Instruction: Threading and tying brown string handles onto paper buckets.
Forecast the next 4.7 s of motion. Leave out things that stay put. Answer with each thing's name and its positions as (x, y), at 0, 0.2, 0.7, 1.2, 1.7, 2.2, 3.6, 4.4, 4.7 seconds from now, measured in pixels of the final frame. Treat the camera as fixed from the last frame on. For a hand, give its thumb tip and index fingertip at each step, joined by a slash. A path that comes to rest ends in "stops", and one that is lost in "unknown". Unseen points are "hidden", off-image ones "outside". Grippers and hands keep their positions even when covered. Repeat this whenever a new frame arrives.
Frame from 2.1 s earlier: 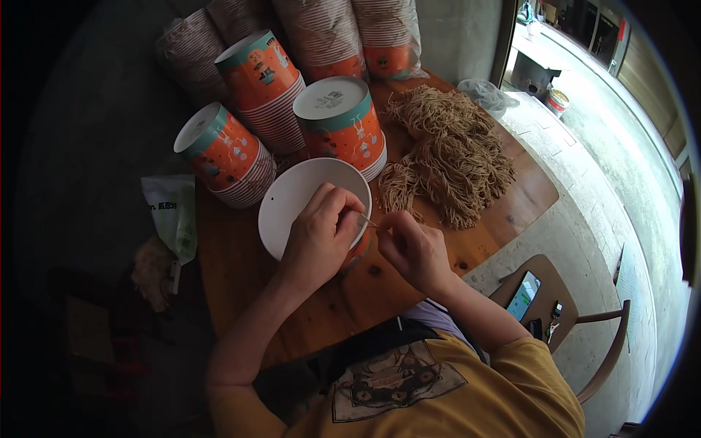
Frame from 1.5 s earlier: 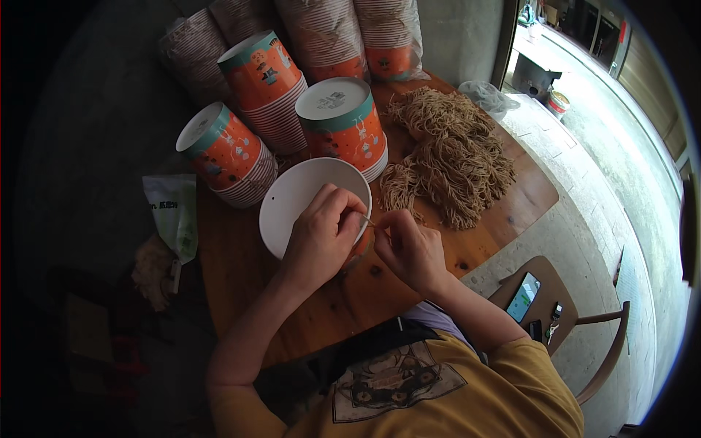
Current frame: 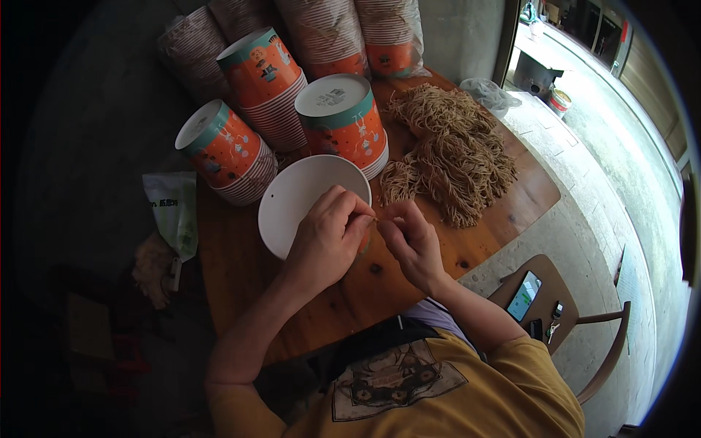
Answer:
orange paper bucket: (310, 208) (311, 207) (317, 209) (320, 210) (320, 213) (329, 214) (296, 231) stops
brown string: (376, 220) (374, 220) (386, 213) (394, 235) (389, 250) (379, 263) (364, 174) (341, 215) (341, 215)
left hand: (367, 220)/(363, 215) (362, 217)/(361, 211) (381, 228)/(383, 219) (371, 241)/(374, 231) (362, 253)/(366, 241) (362, 268)/(362, 260) (247, 204)/(256, 200) (382, 293)/(394, 272) (360, 285)/(376, 291)
right hand: (381, 226)/(384, 218) (383, 225)/(383, 218) (393, 214)/(390, 203) (417, 215)/(415, 206) (418, 235)/(409, 231) (389, 251)/(375, 248) (495, 158)/(475, 144) (376, 274)/(372, 261) (380, 264)/(380, 256)

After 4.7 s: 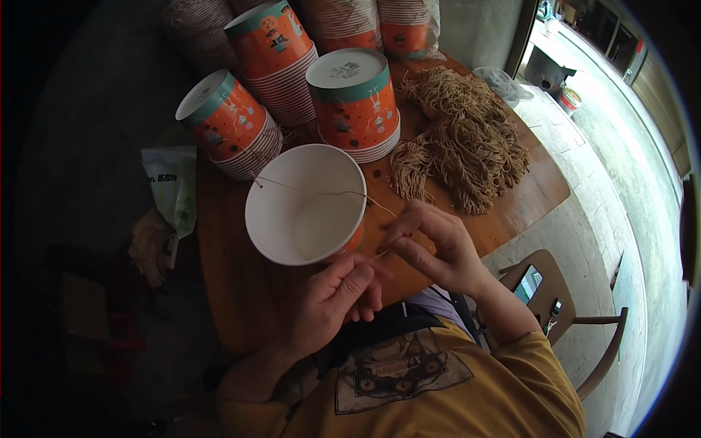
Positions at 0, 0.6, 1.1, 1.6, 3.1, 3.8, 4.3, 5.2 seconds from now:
brown string: (353, 193) (351, 200) (355, 197) (337, 182) (342, 213) (350, 190) (364, 186) (357, 187)
left hand: (369, 270)/(384, 276) (360, 283)/(352, 284) (344, 253)/(341, 224) (322, 230)/(326, 203) (323, 197)/(323, 202) (363, 191)/(368, 194) (367, 192)/(373, 196) (366, 202)/(371, 194)
right hand: (392, 248)/(393, 240) (375, 276)/(374, 266) (377, 250)/(381, 247) (358, 228)/(367, 224) (383, 235)/(387, 230) (356, 191)/(363, 179) (379, 199)/(390, 189) (388, 202)/(378, 185)

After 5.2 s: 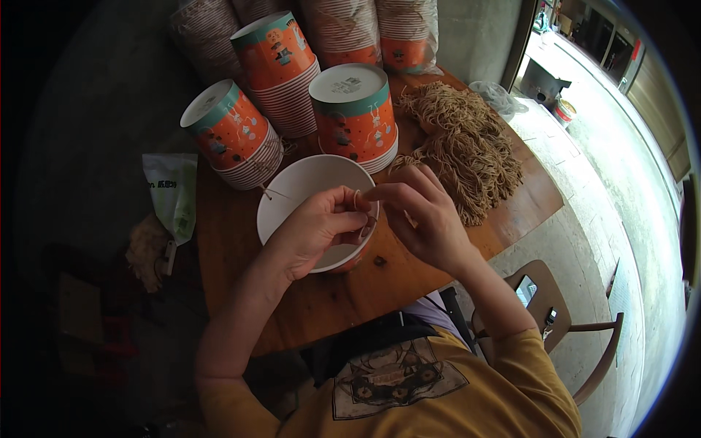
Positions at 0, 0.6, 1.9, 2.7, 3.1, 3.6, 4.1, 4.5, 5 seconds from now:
brown string: (357, 199) (367, 202) (372, 221) (365, 224) (354, 210) (352, 207) (371, 214) (371, 214) (379, 222)
left hand: (365, 214)/(371, 206) (372, 219)/(373, 196) (368, 231)/(364, 204) (352, 225)/(356, 198) (363, 233)/(361, 220) (365, 228)/(360, 221) (372, 230)/(369, 210) (376, 224)/(371, 209) (376, 226)/(375, 217)
right hand: (387, 213)/(378, 197) (381, 211)/(378, 198) (387, 216)/(387, 208) (378, 231)/(381, 223) (380, 228)/(383, 217) (380, 230)/(383, 217) (387, 229)/(391, 216) stops

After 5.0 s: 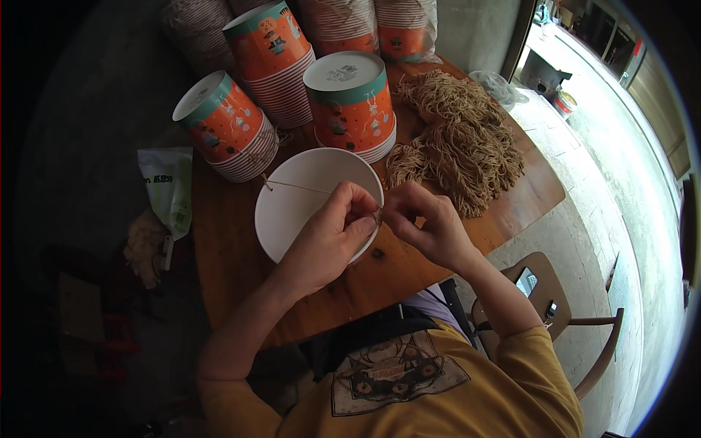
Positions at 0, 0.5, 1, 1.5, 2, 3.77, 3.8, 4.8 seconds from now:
orange paper bucket: (318, 207) (318, 207) (318, 207) (317, 207) (317, 207) (319, 210) (321, 212) (271, 217)
brown string: (376, 214) (378, 215) (379, 216) (379, 215) (376, 215) (382, 228) (384, 229) (268, 132)
left hand: (373, 218)/(372, 209) (372, 219)/(373, 211) (373, 220)/(374, 213) (369, 212)/(369, 209) (366, 212)/(368, 206) (381, 233)/(386, 215) (382, 235)/(385, 219) (231, 143)/(235, 139)
right hand: (390, 219)/(391, 209) (390, 219)/(392, 211) (391, 223)/(394, 215) (390, 227)/(393, 218) (382, 231)/(386, 212) (413, 228)/(406, 210) (412, 231)/(405, 214) (378, 155)/(314, 119)

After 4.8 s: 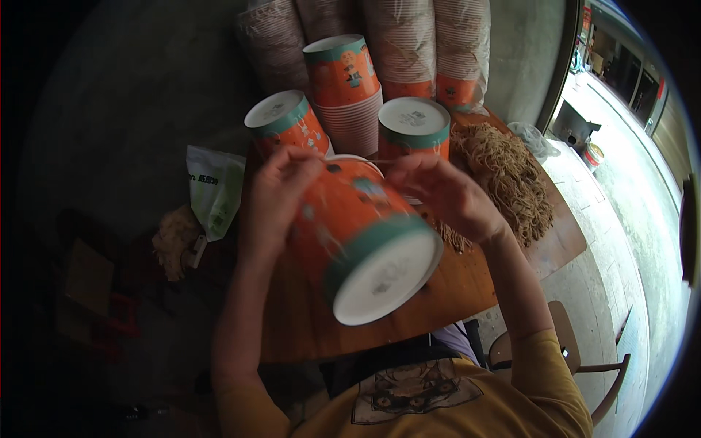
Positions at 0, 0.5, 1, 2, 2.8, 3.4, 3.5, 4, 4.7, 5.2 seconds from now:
orange paper bucket: (361, 235) (275, 92) (275, 126) (282, 129) (279, 124) stops
orange paper bucket: (341, 70) (341, 70) (329, 74) (343, 37) (380, 19) outside outside (426, 155) (390, 220) (408, 203)
orange paper bucket: hidden hidden hidden (344, 83) (364, 80) (360, 29) (351, 26) (351, 190) (352, 204) (356, 220)
orange paper bucket: hidden hidden hidden (342, 92) (362, 110) (349, 58) (338, 57) (283, 218) (306, 168) (309, 235)
orange paper bucket: hidden hidden hidden (344, 100) (361, 120) (341, 69) (329, 71) (256, 244) (206, 198) (256, 225)
left hand: (315, 163)/(316, 160) (211, 75)/(219, 71) (272, 125)/(234, 104) (276, 138)/(240, 121) (329, 79)/(319, 84) (325, 27)/(312, 16) (314, 16)/(305, 3) (272, 159)/(286, 132) (262, 90)/(285, 65) (303, 210)/(298, 200)
right hand: (456, 198)/(396, 158) (308, 60)/(308, 65) (318, 59)/(325, 53) (339, 35)/(364, 7) (396, 22)/(425, 9) outside (464, 2)/outside (468, 172)/(464, 166) (421, 218)/(375, 227) (448, 215)/(447, 211)

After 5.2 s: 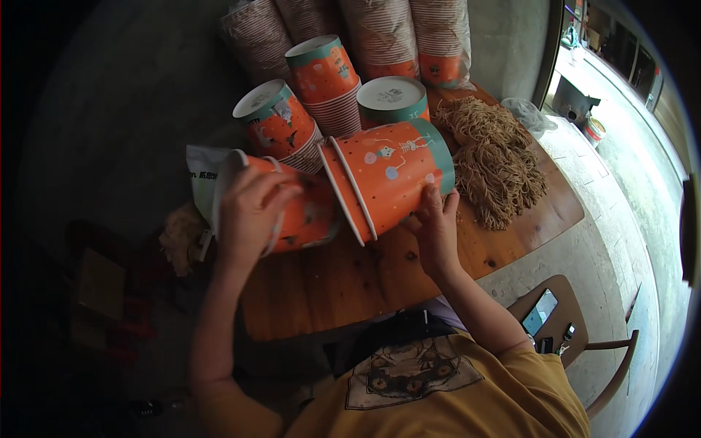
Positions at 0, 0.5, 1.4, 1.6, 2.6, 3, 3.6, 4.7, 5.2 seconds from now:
orange paper bucket: (392, 175) (386, 159) (427, 208) (404, 224) (389, 193) stops
orange paper bucket: (343, 195) (330, 188) (327, 142) (315, 124) (322, 102) (331, 110) (331, 95) (377, 61) (377, 61)
orange paper bucket: (298, 210) (312, 221) (259, 186) (264, 184) (295, 184) stops
orange paper bucket: (246, 203) (265, 211) (227, 164) (223, 160) (187, 92) (229, 55) (233, 47) outside (214, 231)
left hand: (288, 186)/(283, 177) (320, 177)/(317, 182) (284, 96)/(277, 105) (269, 90)/(266, 103) (266, 79)/(252, 86) (291, 86)/(275, 82) (292, 83)/(283, 76) (306, 5)/outside (164, 251)/(146, 211)
right hand: (431, 184)/(433, 181) (424, 184)/(444, 163) (481, 230)/(433, 233) (464, 236)/(416, 250) (455, 218)/(444, 238) (462, 222)/(450, 239) (466, 221)/(453, 236) (446, 177)/(450, 173) (493, 155)/(488, 159)

